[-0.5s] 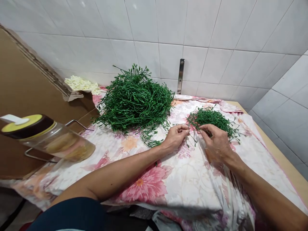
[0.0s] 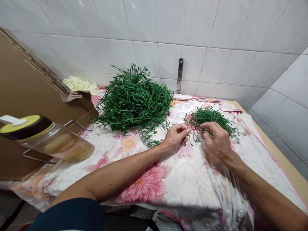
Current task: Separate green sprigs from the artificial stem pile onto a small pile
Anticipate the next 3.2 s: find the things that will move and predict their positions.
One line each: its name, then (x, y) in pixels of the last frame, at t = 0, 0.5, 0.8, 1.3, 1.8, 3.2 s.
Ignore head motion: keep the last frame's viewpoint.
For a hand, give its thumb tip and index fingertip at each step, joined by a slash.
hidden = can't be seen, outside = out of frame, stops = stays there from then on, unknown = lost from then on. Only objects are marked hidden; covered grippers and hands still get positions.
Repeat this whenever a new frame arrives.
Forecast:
green artificial sprig: (195, 136) (192, 138) (191, 139) (192, 139) (194, 139) (242, 91)
left hand: (193, 130)/(188, 133) (194, 130)/(192, 135) (193, 129)/(189, 135) (193, 128)/(189, 135) (195, 131)/(191, 136) (194, 140)/(196, 141)
right hand: (207, 132)/(201, 128) (192, 136)/(191, 138) (191, 137)/(189, 139) (192, 135)/(191, 139) (193, 135)/(193, 140) (237, 109)/(237, 112)

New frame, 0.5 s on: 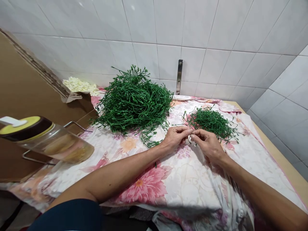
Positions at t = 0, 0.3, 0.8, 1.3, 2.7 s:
green artificial sprig: (191, 138) (190, 139) (191, 139) (194, 140) (240, 91)
left hand: (194, 130)/(192, 135) (193, 129)/(189, 135) (192, 129)/(188, 135) (194, 131)/(190, 137) (193, 141)/(195, 142)
right hand: (192, 136)/(190, 138) (191, 137)/(188, 139) (192, 135)/(191, 139) (192, 135)/(193, 140) (235, 109)/(236, 113)

